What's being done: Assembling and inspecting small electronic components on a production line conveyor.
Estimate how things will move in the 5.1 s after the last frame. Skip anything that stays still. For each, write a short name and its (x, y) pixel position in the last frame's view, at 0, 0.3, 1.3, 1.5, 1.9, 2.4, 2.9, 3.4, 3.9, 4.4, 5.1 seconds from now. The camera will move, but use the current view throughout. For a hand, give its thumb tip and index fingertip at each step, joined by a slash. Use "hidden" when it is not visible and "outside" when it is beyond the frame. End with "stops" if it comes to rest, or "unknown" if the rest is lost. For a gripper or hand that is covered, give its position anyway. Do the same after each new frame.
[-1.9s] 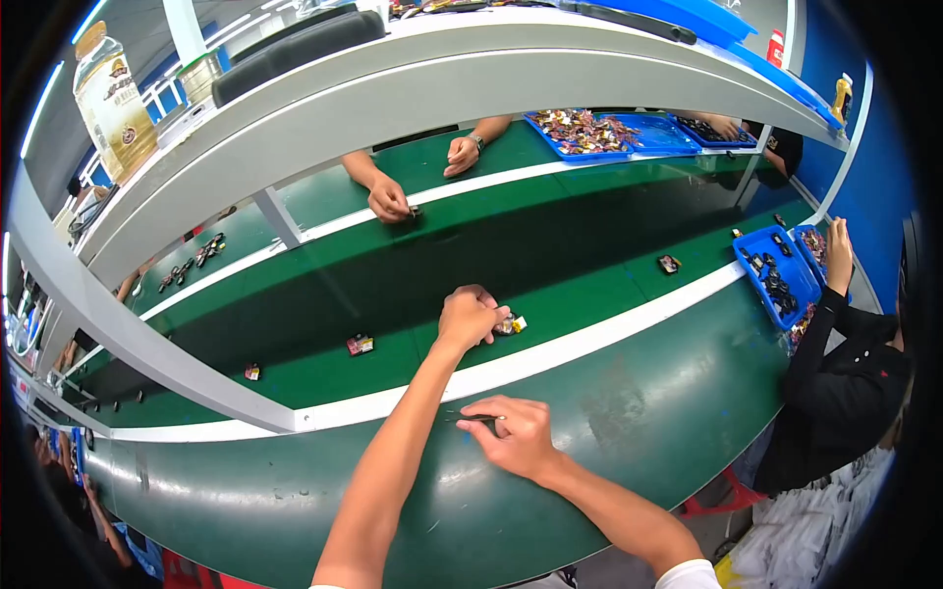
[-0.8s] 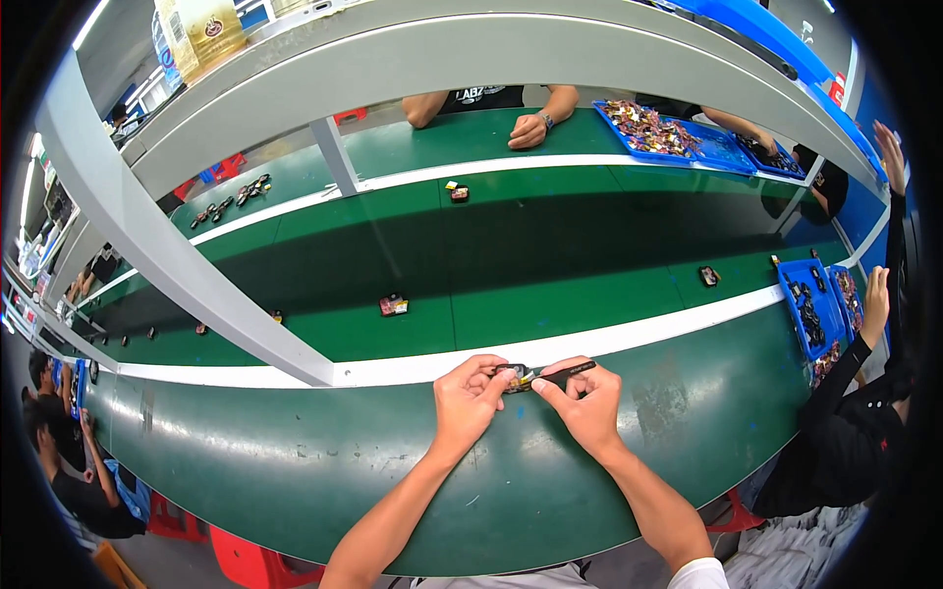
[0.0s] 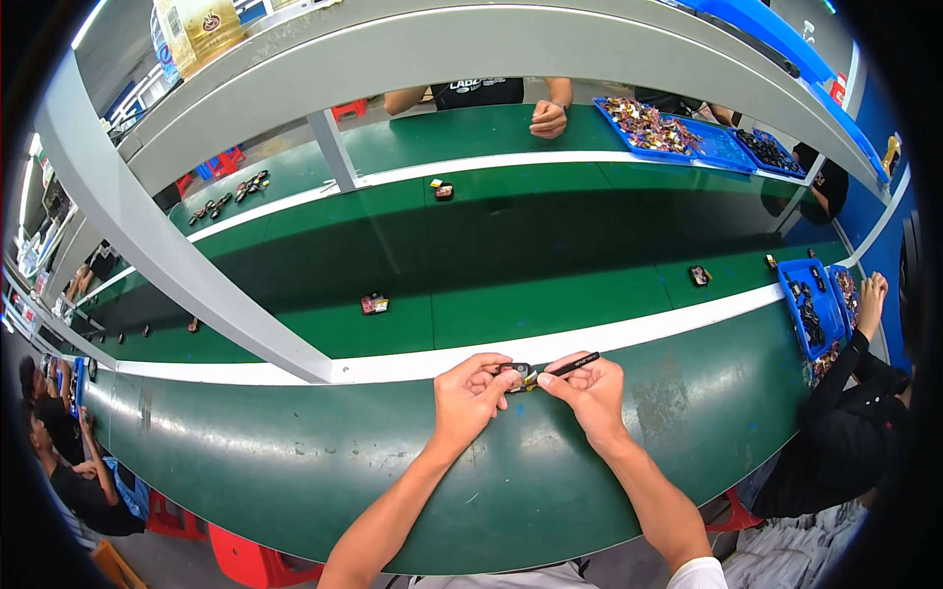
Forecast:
black tweezers: (567, 367) (569, 371) (564, 381) (562, 381) (560, 389) (555, 399) (553, 404) (540, 392) (544, 378) (563, 385) (550, 390)
small black electronic module with yellow battery: (519, 377) (519, 380) (518, 383) (517, 384) (519, 380) (522, 379) (520, 380) (511, 373) (434, 301) (403, 308) (403, 308)
small black electronic module with yellow battery: (700, 275) (700, 275) (700, 275) (700, 275) (700, 275) (700, 275) (700, 275) (700, 275) (700, 275) (636, 289) (621, 294)
left hand: (512, 374)/(509, 362) (509, 370)/(511, 362) (508, 372)/(513, 367) (508, 371)/(513, 370) (506, 368)/(510, 366) (517, 376)/(517, 365) (518, 376)/(516, 368) (508, 371)/(506, 365) (439, 264)/(424, 265) (628, 278)/(615, 273) (615, 286)/(604, 277)
right hand: (541, 378)/(549, 368) (541, 382)/(549, 373) (537, 385)/(545, 379) (537, 388)/(543, 380) (534, 392)/(541, 383) (533, 396)/(539, 394) (531, 396)/(535, 399) (527, 388)/(532, 386) (532, 376)/(540, 372) (546, 380)/(551, 373) (537, 382)/(543, 374)

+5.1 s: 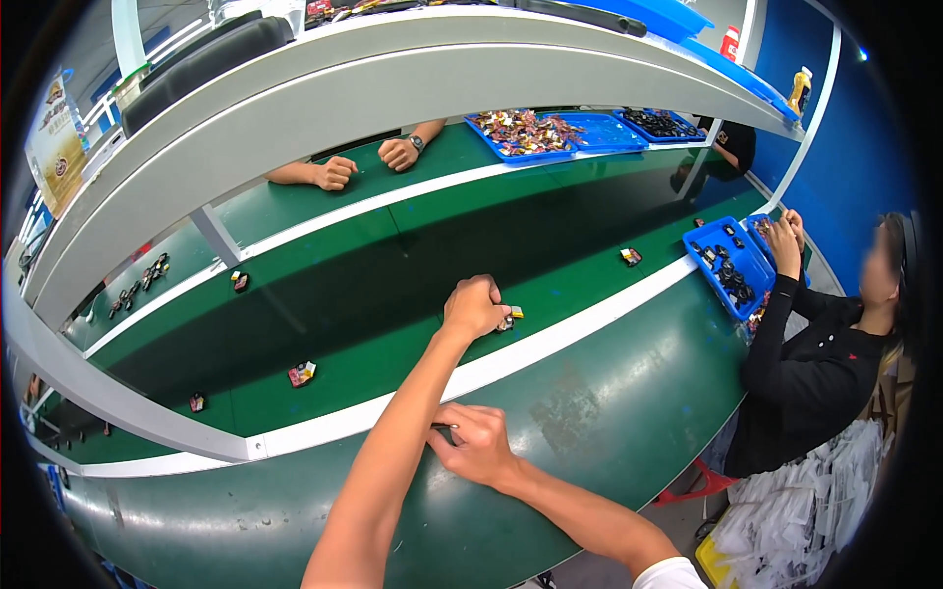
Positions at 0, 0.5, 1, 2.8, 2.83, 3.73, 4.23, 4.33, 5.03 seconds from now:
black tweezers: (443, 431) (431, 425) (453, 406) (453, 418) (453, 418) (445, 429) stops
small black electronic module with yellow battery: (505, 317) (372, 381) (325, 458) (353, 454) (354, 454) (354, 454) (360, 453) stops
left hand: (503, 306)/(490, 300) (378, 355)/(383, 356) (373, 429)/(369, 427) (389, 439)/(391, 425) (388, 439)/(391, 425) (378, 440)/(387, 423) stops
right hand: (429, 426)/(431, 419) (419, 429)/(427, 422) (439, 414)/(443, 404) (432, 432)/(435, 424) (432, 434)/(435, 425) (425, 441)/(431, 433) stops

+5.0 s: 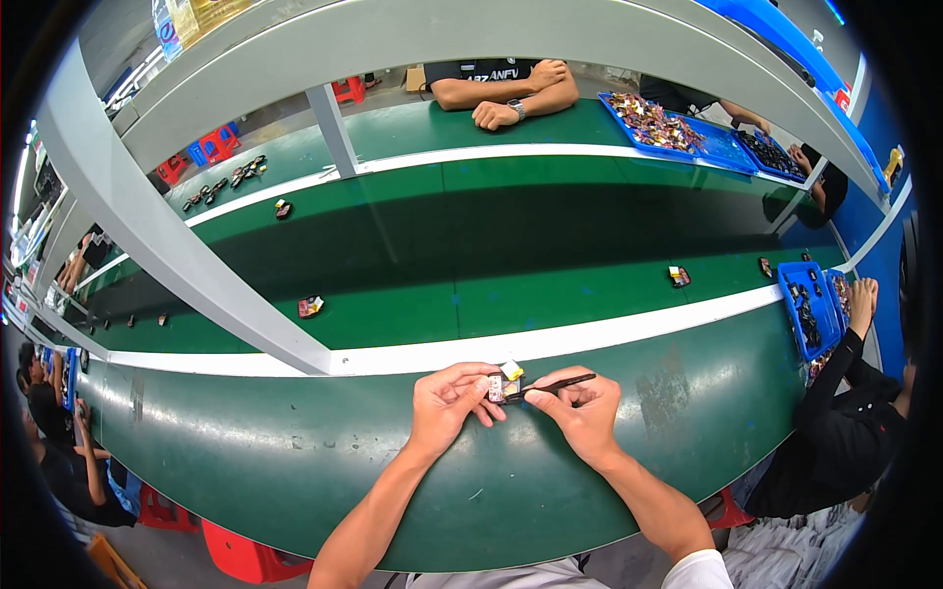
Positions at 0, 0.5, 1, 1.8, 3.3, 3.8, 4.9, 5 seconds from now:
black tweezers: (556, 386) (556, 382) (549, 394) (537, 415) (537, 417) (527, 408) (531, 387) (534, 386)
small black electronic module with yellow battery: (504, 386) (506, 391) (502, 387) (503, 391) (334, 312) stops
small black electronic module with yellow battery: (678, 275) (678, 275) (678, 275) (678, 275) (626, 283) (552, 281) (486, 336) (482, 346)
left hand: (487, 381)/(498, 369) (492, 383)/(501, 374) (487, 378)/(496, 372) (499, 389)/(498, 375) (622, 302)/(609, 271) (512, 281)/(537, 252) (477, 324)/(477, 329) (473, 335)/(474, 340)
right hand: (531, 393)/(539, 385) (531, 393)/(537, 385) (527, 400)/(535, 393) (516, 411)/(523, 408) (519, 407)/(523, 401) (512, 405)/(518, 401) (513, 397)/(522, 387) (513, 397)/(522, 387)

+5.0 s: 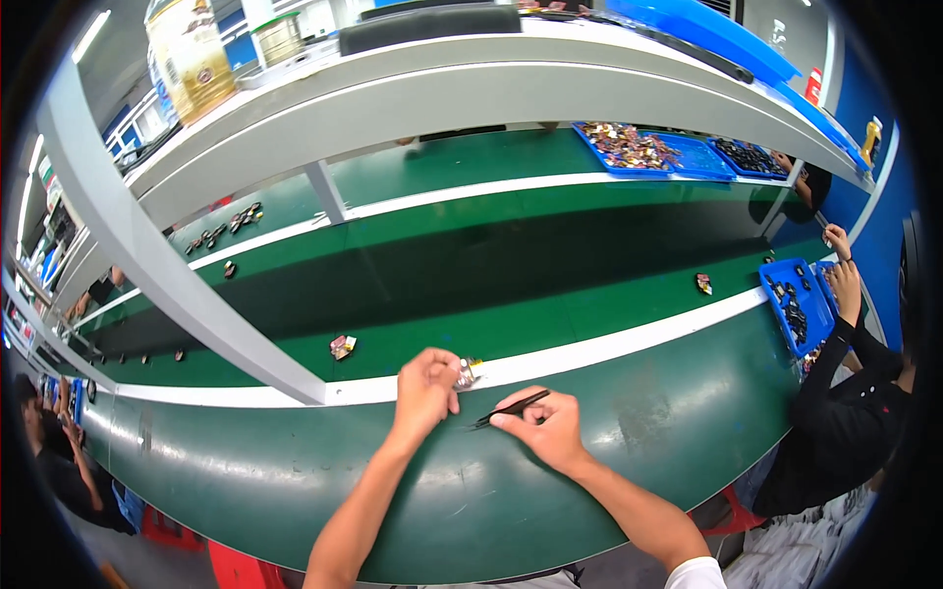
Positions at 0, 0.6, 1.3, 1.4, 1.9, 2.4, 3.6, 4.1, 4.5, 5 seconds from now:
black tweezers: (513, 408) (533, 400) (541, 395) (541, 395) (537, 405) (542, 402) (535, 414) (529, 423) (530, 433) (526, 424)
small black electronic module with yellow battery: (466, 374) (487, 402) (484, 405) (484, 405) (477, 410) (475, 408) (466, 413) (459, 412) (459, 411) (449, 410)
left hand: (457, 365)/(458, 370) (478, 396)/(476, 393) (483, 401)/(483, 395) (485, 401)/(485, 397) (480, 402)/(490, 398) (480, 409)/(494, 391) (475, 407)/(492, 399) (475, 404)/(492, 397) (490, 417)/(496, 401) (481, 402)/(484, 392)
right hand: (494, 419)/(502, 409) (518, 408)/(525, 400) (523, 407)/(528, 401) (520, 406)/(527, 400) (517, 414)/(525, 405) (521, 409)/(528, 402) (513, 421)/(521, 416) (506, 425)/(513, 420) (503, 429)/(509, 427) (506, 421)/(511, 420)

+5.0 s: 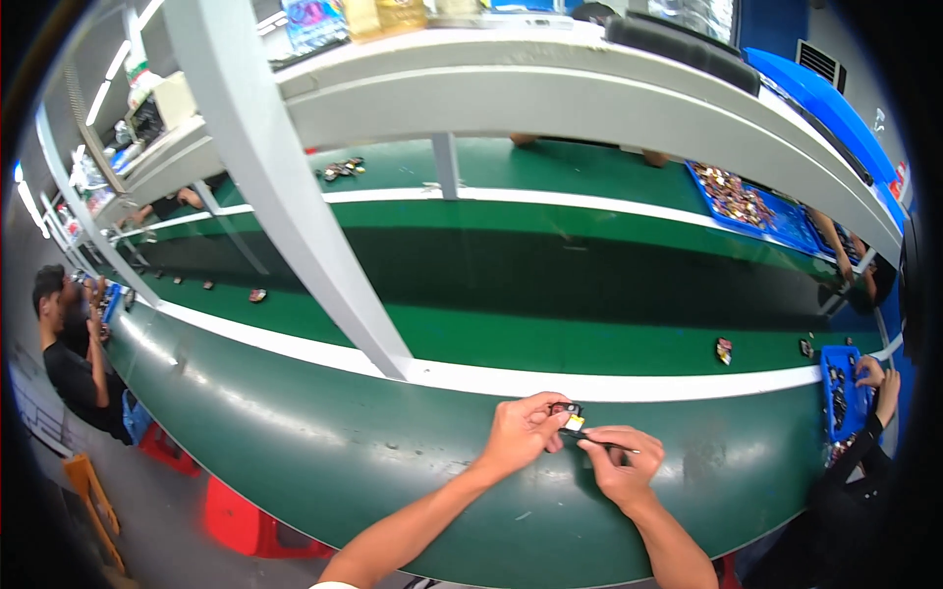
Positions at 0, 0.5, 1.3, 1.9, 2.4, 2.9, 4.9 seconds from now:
black tweezers: (607, 445) (604, 425) (617, 417) stops
small black electronic module with yellow battery: (569, 418) (560, 347) (542, 327) stops
left hand: (566, 414)/(570, 404) (550, 342)/(532, 318) (567, 405)/(571, 400) (577, 405)/(565, 407) (585, 355)/(598, 356) outside outside
right hand: (588, 438)/(595, 438) (589, 425)/(600, 420) (602, 415)/(610, 411) (598, 422)/(608, 416) stops

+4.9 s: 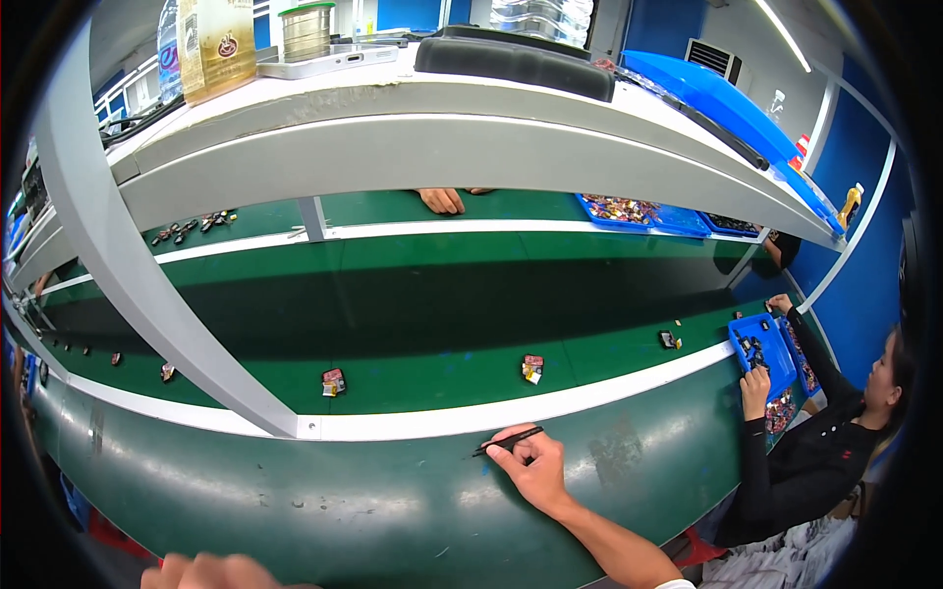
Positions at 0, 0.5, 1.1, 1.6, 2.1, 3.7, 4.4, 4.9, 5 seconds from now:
black tweezers: (508, 440) (509, 440) (514, 439) (513, 440) (509, 445) (508, 433) (550, 411) (522, 440) (520, 440)
small black electronic module with yellow battery: (532, 368) (532, 368) (532, 368) (532, 368) (532, 368) (456, 388) (484, 451) (471, 451) (470, 451)
right hand: (489, 447)/(497, 439) (493, 445)/(499, 439) (499, 448)/(505, 440) (500, 445)/(506, 436) (493, 451)/(497, 443) (491, 438)/(494, 428) (531, 419)/(537, 410) (507, 445)/(516, 438) (505, 446)/(514, 437)

